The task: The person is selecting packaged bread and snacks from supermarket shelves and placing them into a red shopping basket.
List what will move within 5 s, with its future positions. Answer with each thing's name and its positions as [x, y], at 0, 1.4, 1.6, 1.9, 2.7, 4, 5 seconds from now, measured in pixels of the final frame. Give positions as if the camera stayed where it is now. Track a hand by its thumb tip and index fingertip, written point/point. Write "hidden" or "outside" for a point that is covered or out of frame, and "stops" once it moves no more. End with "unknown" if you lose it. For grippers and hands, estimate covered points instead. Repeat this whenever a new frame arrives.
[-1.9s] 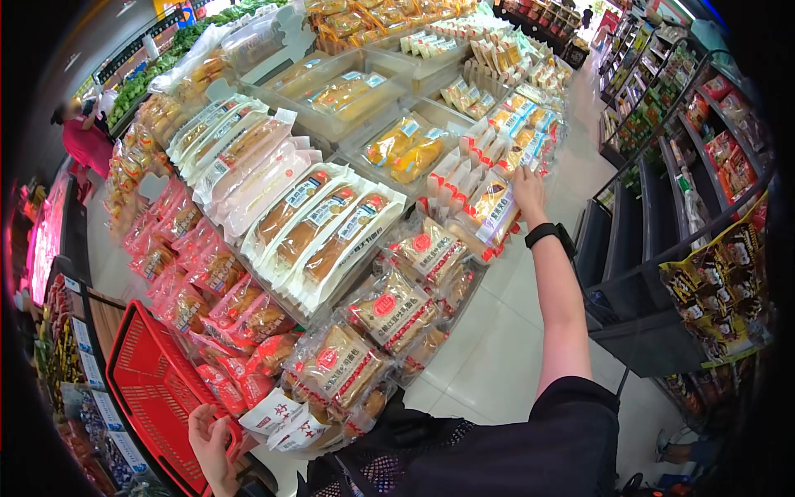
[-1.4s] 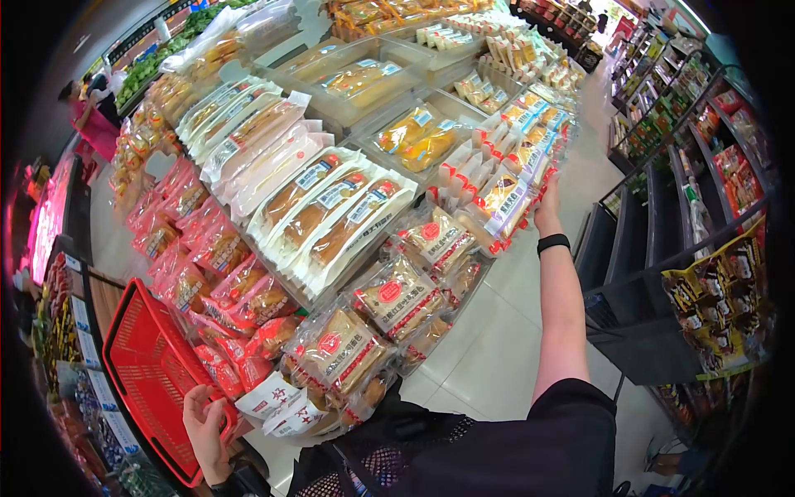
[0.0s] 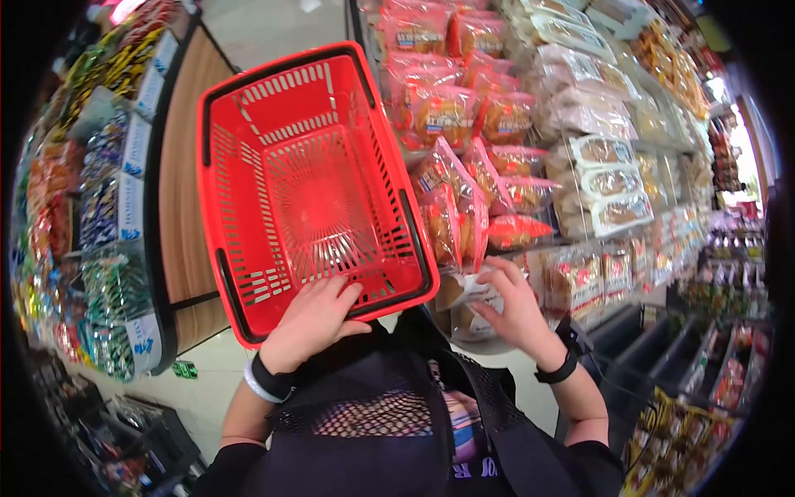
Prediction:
pink red bean bread packet: [439, 227] [476, 204] [403, 228] [336, 274] [321, 226] [308, 144] [270, 132]
left hand: [370, 329]/[359, 286] [346, 280]/[354, 242] [345, 233]/[338, 186] [333, 245]/[323, 228] [280, 178]/[286, 191] [302, 127]/[297, 123] [314, 152]/[311, 127]
right hand: [480, 304]/[484, 280] [519, 222]/[514, 209] [458, 244]/[455, 239] [372, 253]/[373, 257] [339, 268]/[352, 227] [350, 267]/[359, 247] [362, 271]/[366, 249]

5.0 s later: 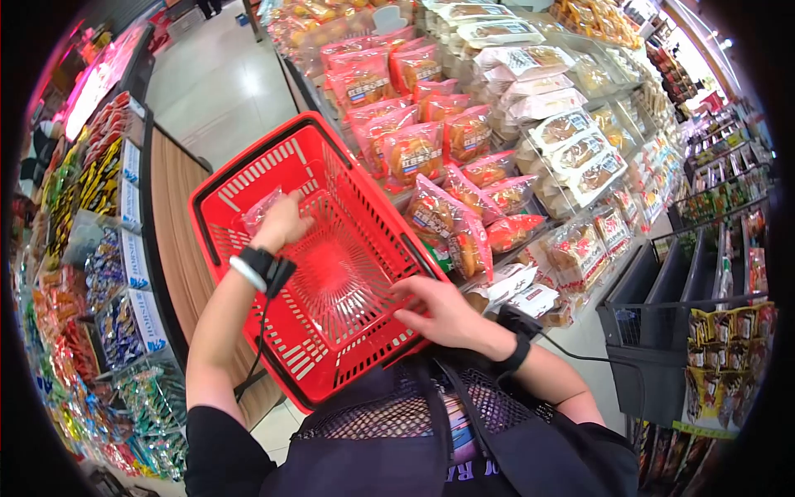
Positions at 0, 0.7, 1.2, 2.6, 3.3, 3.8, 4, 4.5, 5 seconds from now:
pink red bean bread packet: [434, 211] [434, 211] [429, 213] [439, 193] [389, 263] [372, 244] [371, 247] [363, 287] [331, 274]
left hand: [310, 222]/[300, 200] [394, 313]/[387, 282] [382, 306]/[377, 284] [375, 295]/[374, 277] [360, 316]/[358, 245] [349, 282]/[346, 237] [347, 283]/[346, 240] [331, 260]/[328, 235] [316, 262]/[312, 262]
right hand: [394, 314]/[391, 294] [443, 223]/[452, 201] [437, 208]/[449, 199] [468, 181]/[476, 180] [414, 214]/[418, 210] [398, 237]/[407, 214] [384, 261]/[392, 228] [371, 304]/[376, 262] [379, 302]/[390, 265]

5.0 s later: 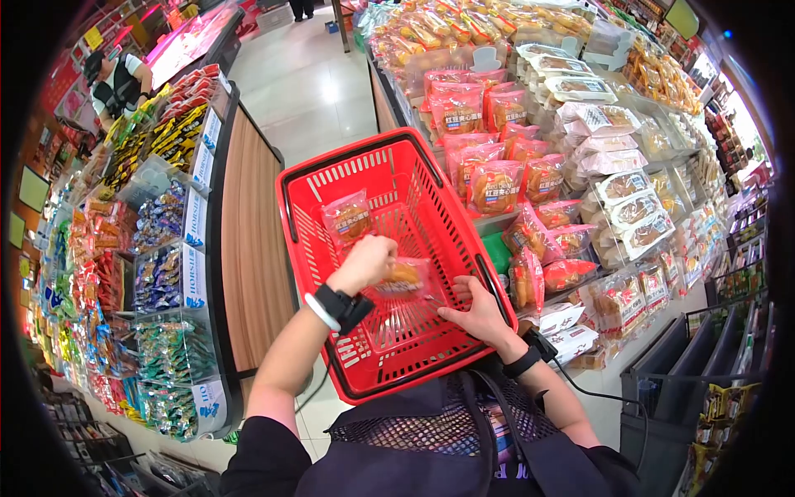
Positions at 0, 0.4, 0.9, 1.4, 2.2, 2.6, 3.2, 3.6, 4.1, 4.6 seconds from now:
pink red bean bread packet: [400, 277] [366, 236] [367, 239] [350, 240] stops
pink red bean bread packet: [525, 278] [525, 278] [525, 278] [527, 276] [511, 251] [459, 266] [429, 252] [435, 260] [425, 258] [404, 250]
left hand: [392, 261]/[388, 261] [361, 224]/[357, 222] [372, 237]/[366, 215] [455, 266]/[455, 246] [454, 252]/[451, 210] [449, 254]/[458, 247] [413, 219]/[419, 222] [429, 231]/[429, 229] [428, 244]/[429, 242] [399, 217]/[398, 222]
right hand: [443, 309]/[459, 278] [444, 310]/[452, 292] [450, 307]/[456, 291] [537, 279]/[543, 275] [529, 254]/[531, 241] [479, 259]/[482, 249] [474, 236]/[473, 229] [474, 244]/[472, 250] [438, 278]/[450, 251] [438, 282]/[450, 256]

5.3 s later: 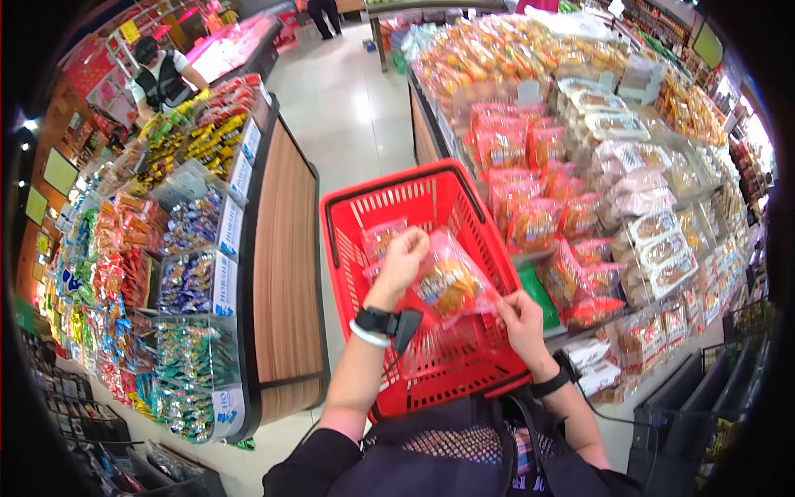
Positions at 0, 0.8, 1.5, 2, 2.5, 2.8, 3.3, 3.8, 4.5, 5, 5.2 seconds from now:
pink red bean bread packet: [450, 281] [410, 281] [401, 287] [388, 285] stops
pink red bean bread packet: [564, 275] [564, 275] [564, 275] [561, 279] [569, 265] [528, 282] [500, 297] [467, 309] [425, 313] [420, 304] [419, 306]
left hand: [428, 238]/[431, 244] [403, 268]/[400, 266] [422, 275]/[418, 259] [446, 274]/[441, 257] [484, 281]/[482, 253] [493, 300]/[495, 249] [483, 274]/[484, 249] [452, 282]/[454, 272] [417, 301]/[418, 294] [412, 293]/[411, 290] [414, 290]/[412, 292]
right hand: [499, 303]/[501, 309] [495, 310]/[495, 305] [571, 300]/[575, 292] [577, 288]/[586, 286] [606, 255]/[609, 261] [575, 258]/[570, 262] [538, 275]/[537, 281] [497, 285]/[499, 289] [431, 299]/[437, 297] [486, 267]/[487, 253] [544, 219]/[541, 195]

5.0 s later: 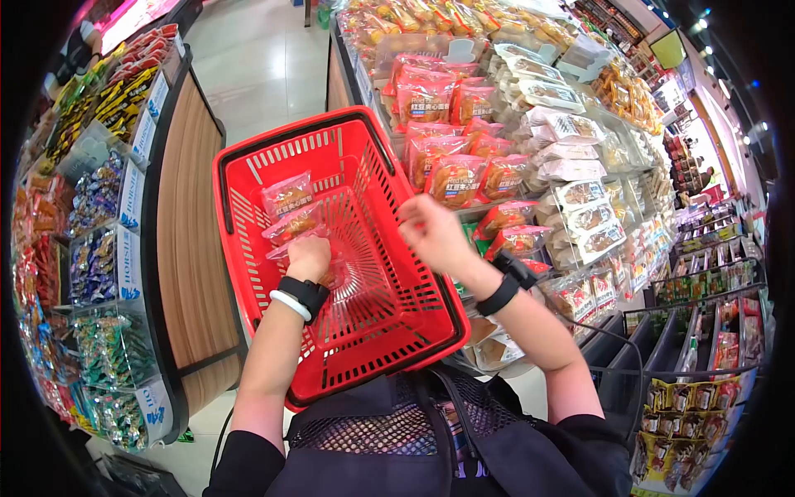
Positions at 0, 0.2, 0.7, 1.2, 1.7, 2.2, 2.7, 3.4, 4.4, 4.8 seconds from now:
pink red bean bread packet: [330, 267] [330, 269] [304, 267] [307, 272] stops
pink red bean bread packet: [456, 180] [449, 181] [452, 187] [430, 205] [414, 236] [378, 273] [341, 291] [333, 294] stops
pink red bean bread packet: [534, 267] [534, 267] [534, 267] [534, 267] [534, 267] [534, 267] [534, 267] [534, 267] [514, 271] [545, 246]
left hand: [320, 255]/[320, 252] [323, 252]/[321, 254] [338, 249]/[335, 238] [414, 239]/[396, 173] [397, 262]/[392, 221] [350, 245]/[349, 240] [321, 296]/[320, 283] [320, 299]/[325, 281] [319, 289]/[318, 281] [325, 300]/[331, 275]
right hand: [404, 225]/[406, 210] [468, 175]/[466, 151] [472, 172]/[469, 167] [473, 180]/[473, 176] [458, 198]/[455, 204] [403, 242]/[406, 243] [346, 279]/[350, 274] [341, 290]/[341, 280] [522, 269]/[521, 266] [552, 236]/[552, 230]

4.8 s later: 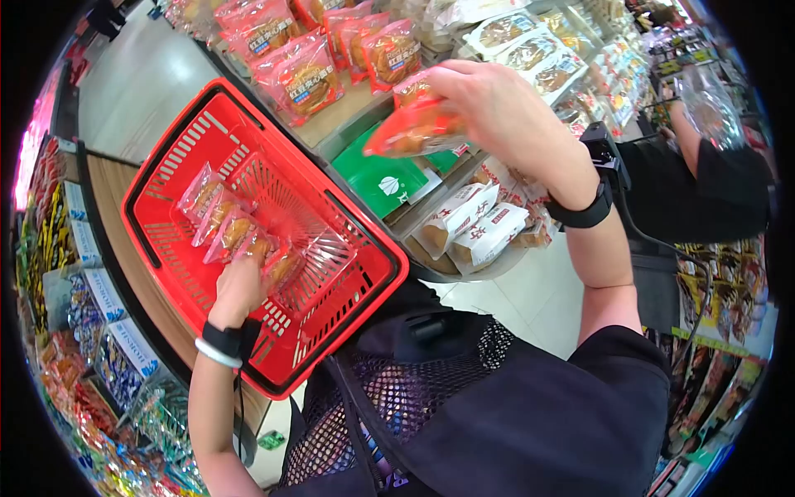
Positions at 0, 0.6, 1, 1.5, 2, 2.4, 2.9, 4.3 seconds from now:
pink red bean bread packet: [416, 129] [166, 331] [168, 260] [196, 183] [221, 179] [226, 180] [234, 174] [235, 172]
left hand: [266, 284]/[260, 256] [220, 317]/[189, 279] [247, 294]/[210, 255] [282, 309]/[282, 266] [281, 285]/[280, 278] [273, 283]/[275, 283] [290, 304]/[283, 296] [254, 308]/[234, 279]
right hand: [443, 104]/[440, 95] [174, 294]/[166, 272] [198, 189]/[196, 179] [206, 150]/[211, 144] [220, 159]/[225, 155] [220, 168]/[226, 166] [227, 164]/[230, 162] [438, 106]/[416, 97]

